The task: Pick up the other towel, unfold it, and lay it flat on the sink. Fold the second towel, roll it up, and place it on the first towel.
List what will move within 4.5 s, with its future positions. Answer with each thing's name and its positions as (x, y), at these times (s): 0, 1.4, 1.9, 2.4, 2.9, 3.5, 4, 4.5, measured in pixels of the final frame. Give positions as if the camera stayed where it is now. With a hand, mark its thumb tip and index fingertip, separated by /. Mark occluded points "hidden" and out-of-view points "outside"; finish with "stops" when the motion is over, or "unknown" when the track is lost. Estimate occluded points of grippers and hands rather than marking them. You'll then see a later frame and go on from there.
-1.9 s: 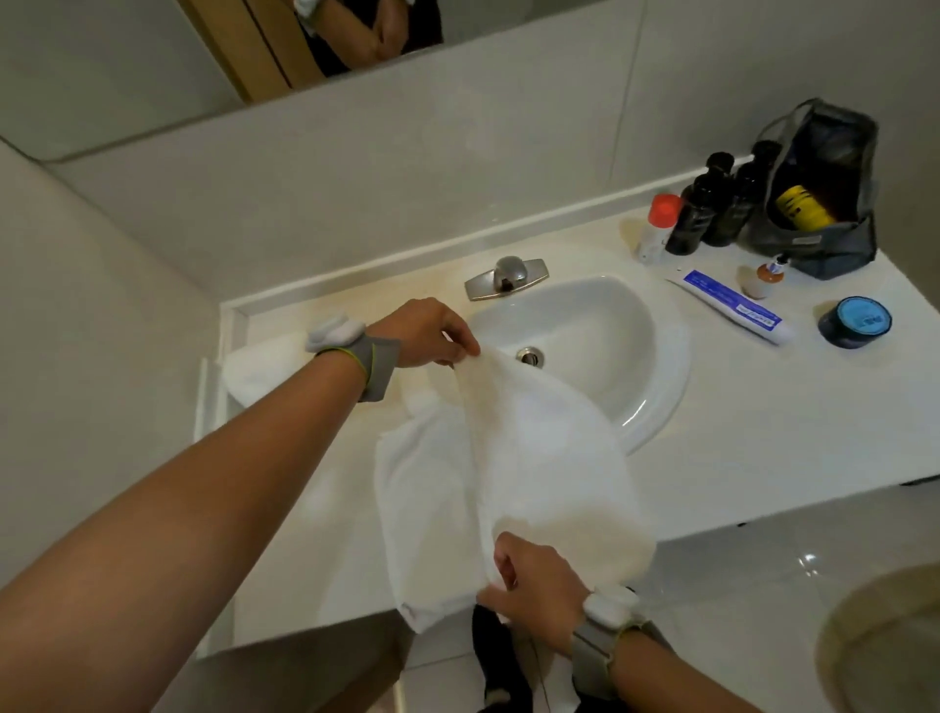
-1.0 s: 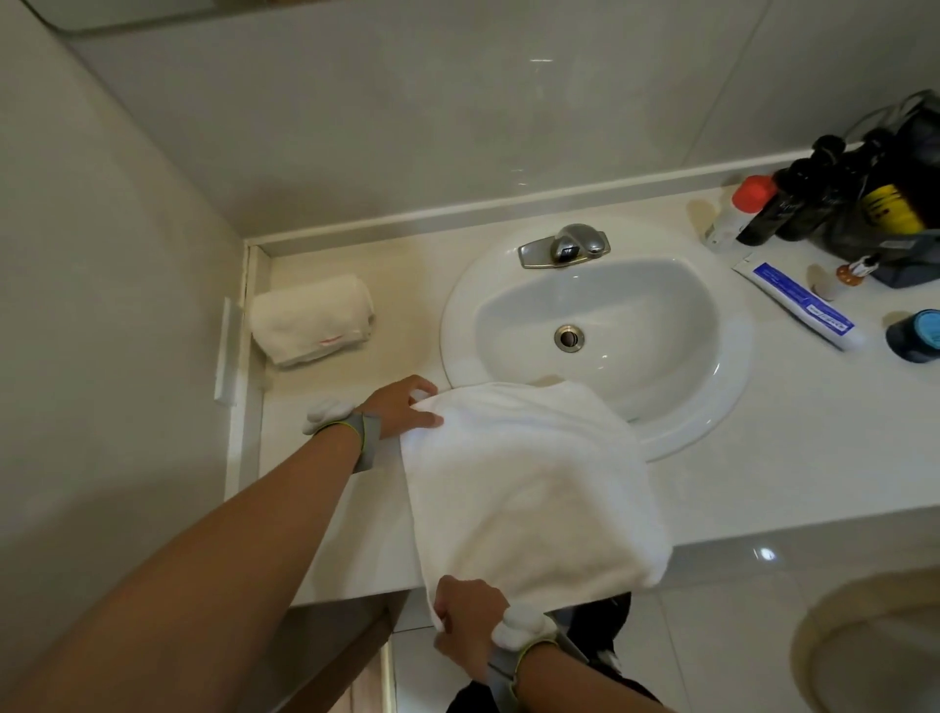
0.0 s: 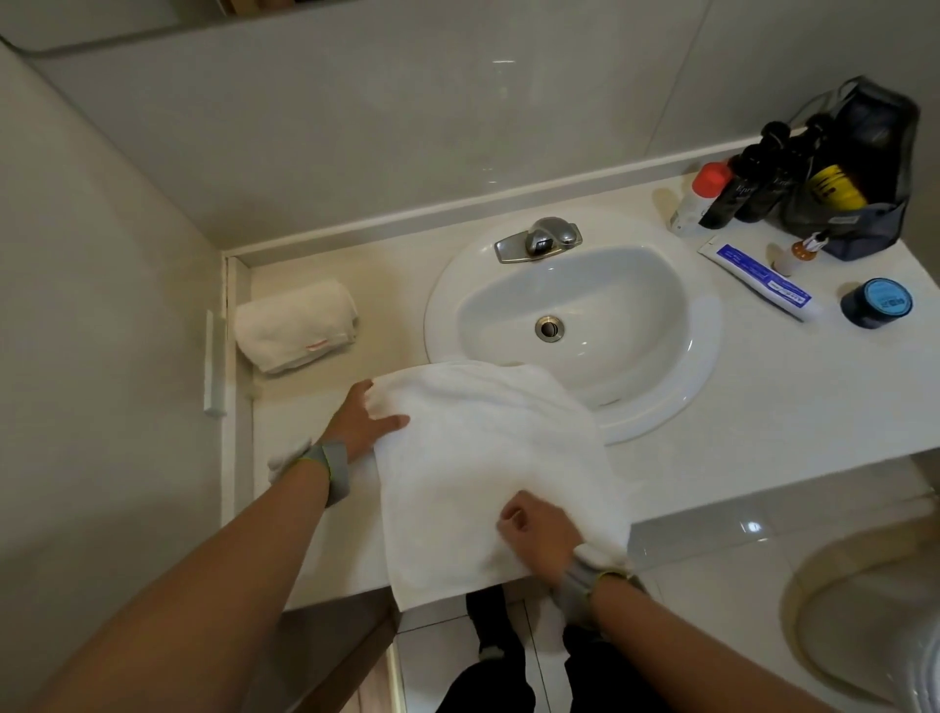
white hand towel: (496, 478) (529, 543) (520, 525) (501, 480) (494, 468) (495, 466) (498, 472) (483, 462)
left hand: (411, 418)/(375, 383) (414, 657)/(409, 618) (429, 628)/(399, 596) (396, 463)/(389, 467) (412, 460)/(410, 438) (383, 443)/(386, 443) (429, 512)/(382, 506) (371, 459)/(362, 439)
right hand: (500, 520)/(503, 517) (693, 605)/(671, 600) (660, 524)/(679, 538) (593, 405)/(606, 420) (576, 399)/(565, 386) (568, 386)/(565, 388) (550, 410)/(556, 387) (564, 444)/(572, 431)

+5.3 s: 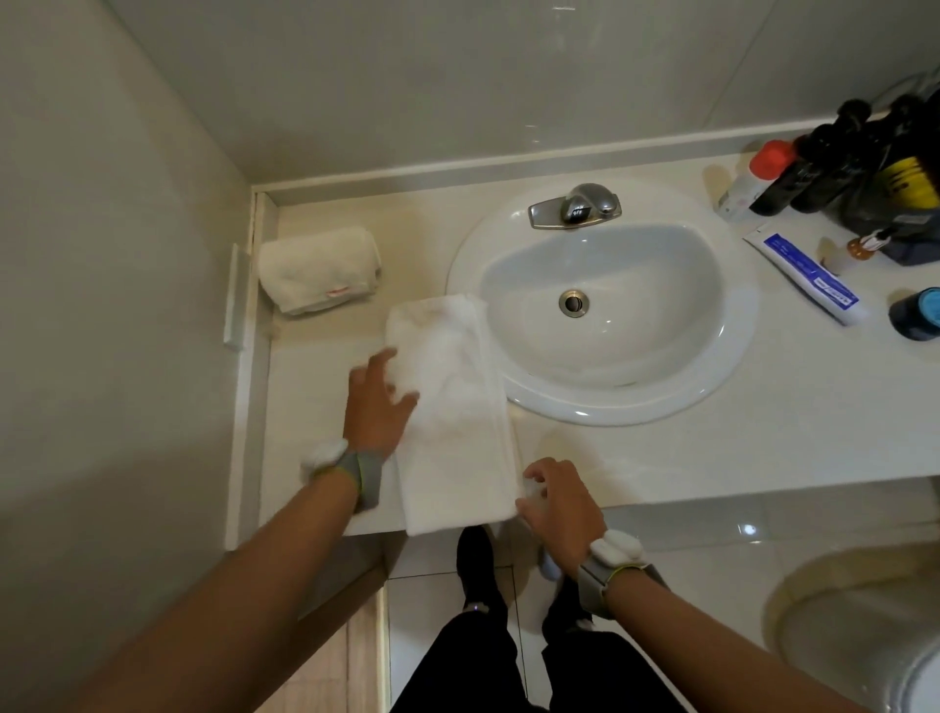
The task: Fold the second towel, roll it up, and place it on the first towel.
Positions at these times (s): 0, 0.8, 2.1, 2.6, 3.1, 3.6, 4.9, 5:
white hand towel: (452, 412) (448, 411) (447, 408) (446, 424) (455, 437) (461, 428) (472, 404) (470, 402)
left hand: (416, 395)/(399, 353) (416, 500)/(424, 490) (429, 477)/(429, 443) (430, 445)/(428, 439) (440, 470)/(438, 432) (440, 462)/(421, 398) (430, 450)/(419, 405) (427, 439)/(418, 403)
right hand: (522, 500)/(527, 478) (511, 533)/(488, 502) (476, 455)/(468, 437) (479, 481)/(462, 434) (474, 482)/(472, 432) (492, 464)/(498, 411) (511, 412)/(523, 427) (512, 401)/(526, 427)

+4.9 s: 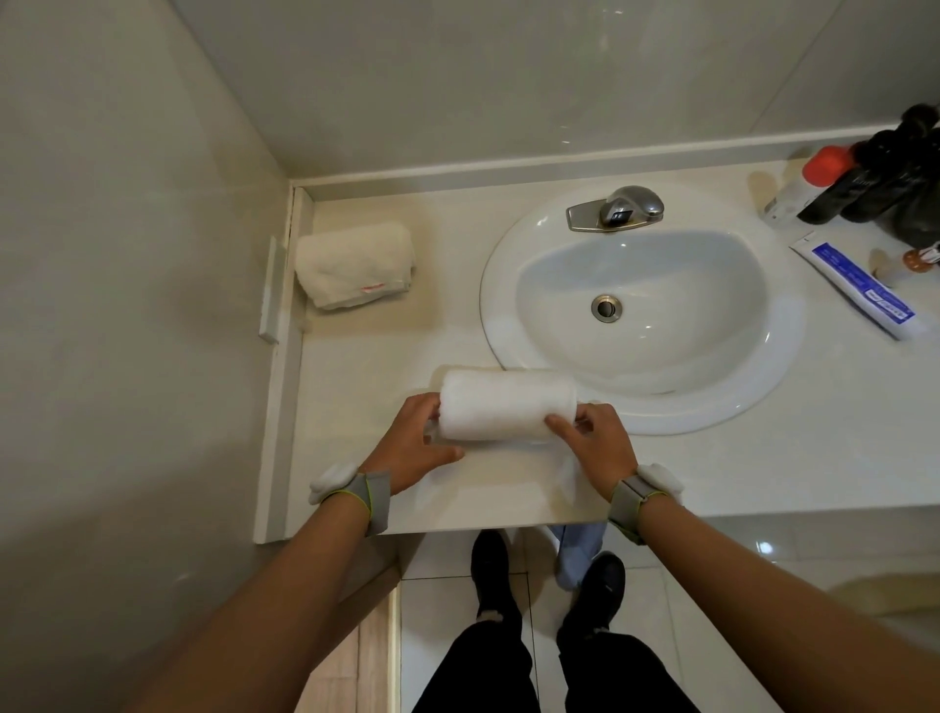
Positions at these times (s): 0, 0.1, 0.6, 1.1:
white hand towel: (507, 404) (505, 402) (446, 378) (361, 322)
left hand: (463, 450)/(452, 403) (460, 439)/(450, 402) (406, 376)/(399, 382) (332, 347)/(311, 324)
right hand: (547, 414)/(558, 430) (549, 403)/(561, 431) (494, 389)/(501, 374) (408, 330)/(418, 323)

